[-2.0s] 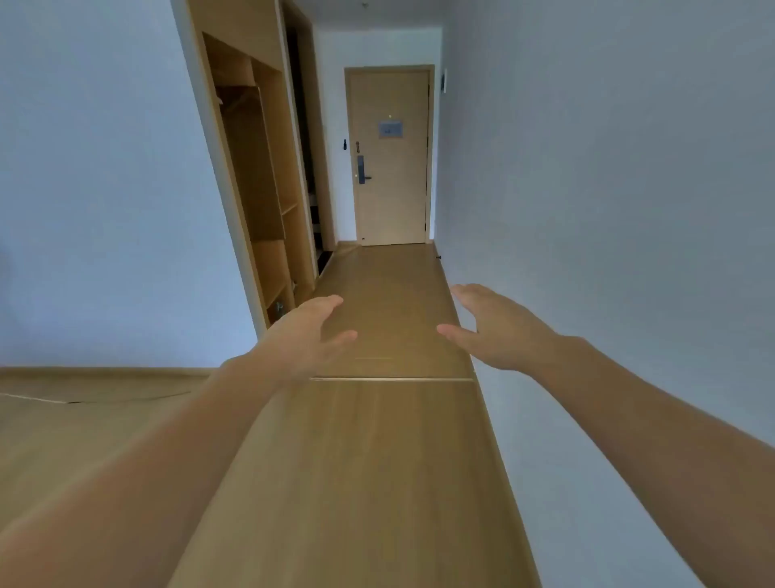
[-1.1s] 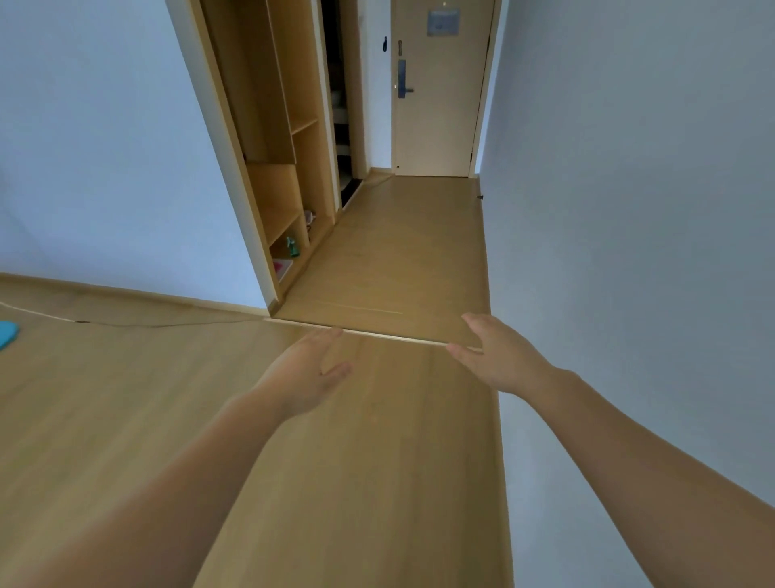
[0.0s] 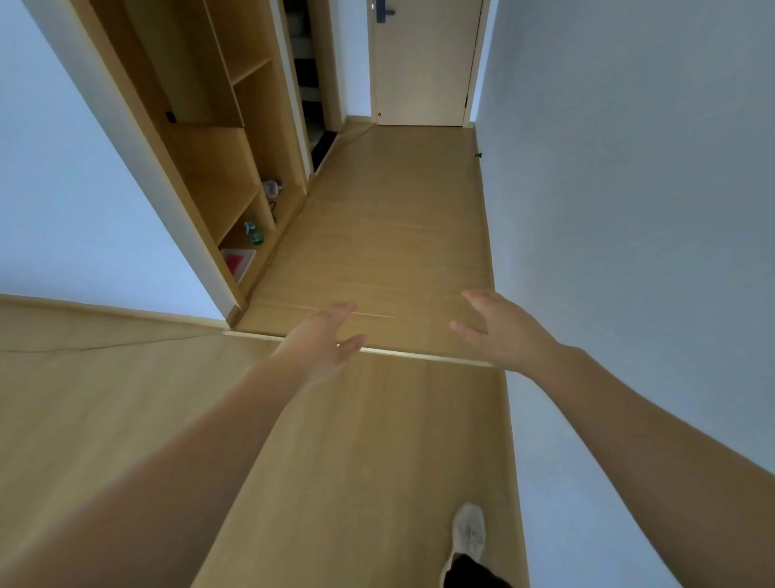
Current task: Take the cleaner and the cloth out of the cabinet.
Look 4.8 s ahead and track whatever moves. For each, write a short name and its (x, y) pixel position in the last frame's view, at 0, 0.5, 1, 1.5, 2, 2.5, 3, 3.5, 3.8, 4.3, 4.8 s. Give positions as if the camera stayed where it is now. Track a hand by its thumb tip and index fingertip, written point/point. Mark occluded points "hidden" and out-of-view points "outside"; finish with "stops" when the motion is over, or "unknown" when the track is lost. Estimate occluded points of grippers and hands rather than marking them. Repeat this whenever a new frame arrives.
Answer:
left hand: (363, 334)/(354, 298) (406, 228)/(392, 209) (392, 176)/(380, 163) (369, 139)/(359, 131) (368, 116)/(354, 112) (342, 111)/(327, 109) (285, 97)/(271, 95) (258, 102)/(243, 102) (249, 99)/(232, 99) (222, 103)/(208, 102) (229, 145)/(216, 145)
right hand: (452, 321)/(465, 287) (463, 205)/(464, 186) (435, 157)/(434, 145) (403, 126)/(402, 118) (390, 98)/(382, 92) (360, 90)/(349, 85) (303, 79)/(293, 74) (269, 82)/(258, 79) (255, 83)/(242, 81) (229, 93)/(217, 91) (234, 132)/(224, 132)

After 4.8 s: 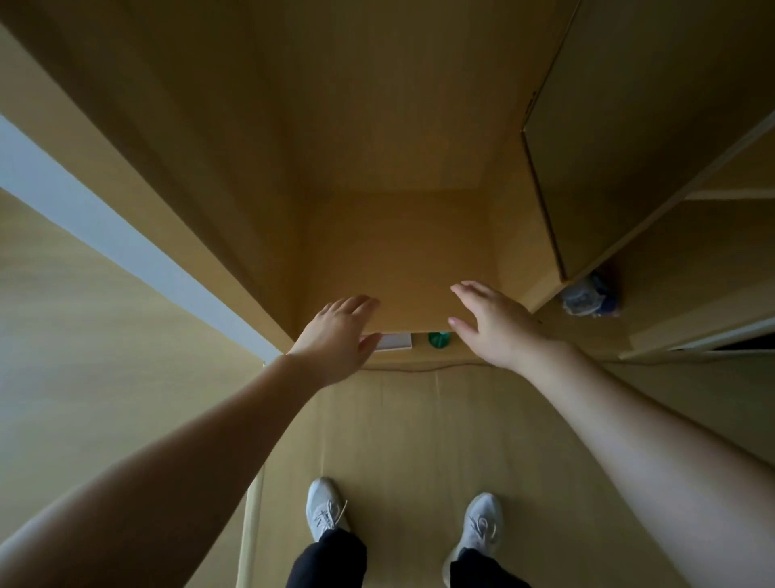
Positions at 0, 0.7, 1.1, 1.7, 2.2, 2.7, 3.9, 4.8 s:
green spray bottle: (438, 339) (438, 339) (438, 339) (438, 339) (438, 340) (421, 365) (354, 385) (343, 387)
left hand: (380, 330)/(376, 295) (388, 381)/(389, 360) (396, 368)/(399, 350) (400, 362)/(402, 344) (395, 364)/(396, 344) (407, 366)/(407, 343) (353, 377)/(351, 374) (339, 381)/(337, 377)
right hand: (449, 315)/(451, 278) (426, 376)/(422, 357) (423, 371)/(420, 354) (438, 347)/(440, 324) (441, 335)/(443, 322) (421, 362)/(417, 354) (370, 359)/(368, 339) (374, 337)/(369, 335)

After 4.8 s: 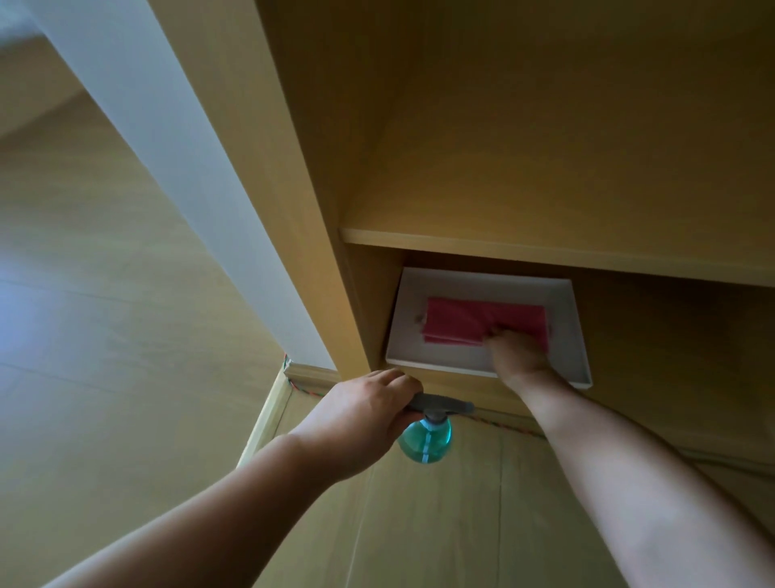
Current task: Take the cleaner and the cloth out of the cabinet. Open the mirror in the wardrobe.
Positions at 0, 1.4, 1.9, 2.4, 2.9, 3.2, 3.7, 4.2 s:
green spray bottle: (427, 432) outside hidden hidden hidden hidden hidden hidden
pink cloth: (483, 323) outside outside hidden hidden hidden hidden hidden
left hand: (426, 406)/(422, 394) (763, 447)/(763, 418) outside unknown
right hand: (501, 344)/(488, 343) outside outside unknown

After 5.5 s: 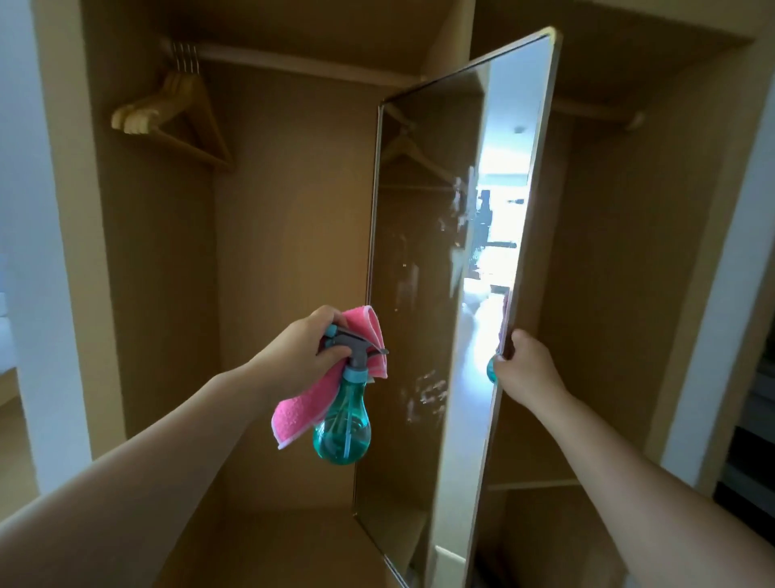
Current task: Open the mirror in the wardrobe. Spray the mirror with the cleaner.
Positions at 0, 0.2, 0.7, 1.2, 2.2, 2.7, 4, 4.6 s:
green spray bottle: (344, 415) (369, 416) (386, 417) (398, 412) (412, 424) (429, 414) (522, 285) (556, 269)
pink cloth: (315, 395) (340, 398) (357, 399) (370, 395) (380, 406) (375, 414) (388, 303) (366, 297)
left hand: (349, 343)/(350, 326) (370, 346)/(371, 330) (386, 352)/(386, 337) (395, 352)/(397, 338) (407, 360)/(410, 342) (398, 382)/(397, 360) (386, 283)/(422, 253) (362, 244)/(358, 249)
right hand: (496, 358)/(498, 355) (498, 358)/(503, 343) (524, 351)/(529, 310) (516, 354)/(524, 307) (404, 381)/(402, 356) (419, 354)/(420, 343) (517, 214)/(517, 209) (557, 206)/(550, 209)

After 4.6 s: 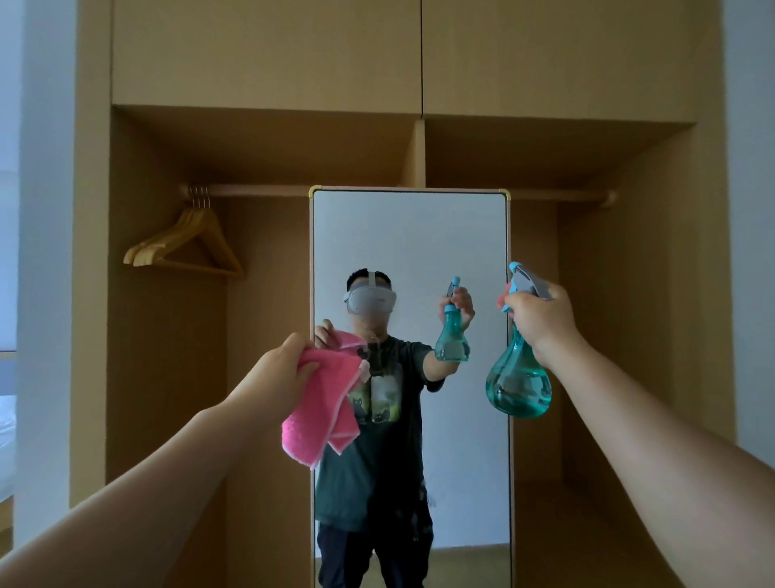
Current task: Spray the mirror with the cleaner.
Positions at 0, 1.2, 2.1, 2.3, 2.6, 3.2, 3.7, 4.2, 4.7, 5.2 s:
green spray bottle: (519, 361) (456, 374) (411, 389) (406, 427) (402, 477) (414, 497) (463, 495) (509, 505) (557, 511) (561, 546)
pink cloth: (322, 405) (267, 424) (252, 438) (256, 451) (261, 479) (271, 487) (304, 484) (342, 479) (382, 481) (383, 504)
left hand: (316, 353)/(315, 357) (279, 382)/(282, 360) (262, 395)/(266, 374) (266, 410)/(272, 388) (274, 434)/(277, 415) (282, 444)/(286, 424) (315, 442)/(320, 422) (351, 438)/(355, 419) (389, 442)/(395, 423) (391, 464)/(396, 446)
right hand: (508, 299)/(504, 302) (440, 310)/(435, 320) (394, 329)/(396, 329) (386, 358)/(374, 352) (381, 406)/(372, 403) (396, 420)/(388, 421) (441, 416)/(430, 411) (479, 419)/(473, 420) (527, 423)/(521, 421) (527, 458)/(517, 451)

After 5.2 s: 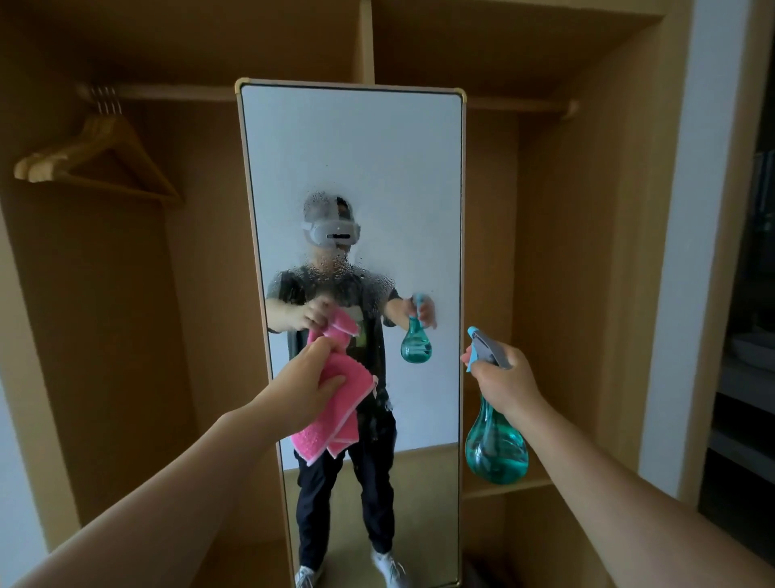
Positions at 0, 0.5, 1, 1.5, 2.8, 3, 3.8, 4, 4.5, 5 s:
green spray bottle: (496, 428) (490, 470) (484, 469) (439, 464) (366, 500) (362, 535) (384, 575) (398, 572) (445, 574) (486, 571)
pink cloth: (337, 407) (321, 437) (316, 435) (270, 439) (201, 485) (208, 511) (227, 541) (236, 542) (285, 529) (325, 520)
left hand: (343, 373)/(348, 356) (328, 403)/(332, 384) (322, 401)/(326, 383) (276, 402)/(279, 383) (207, 445)/(210, 424) (212, 471)/(216, 449) (232, 500)/(234, 482) (241, 501)/(243, 483) (292, 490)/(295, 473) (330, 487)/(336, 469)
right hand: (472, 359)/(463, 354) (464, 398)/(460, 393) (455, 400)/(454, 394) (410, 396)/(409, 405) (338, 437)/(325, 421) (334, 470)/(321, 461) (348, 501)/(342, 500) (364, 499)/(357, 493) (407, 495)/(406, 499) (450, 495)/(446, 487)

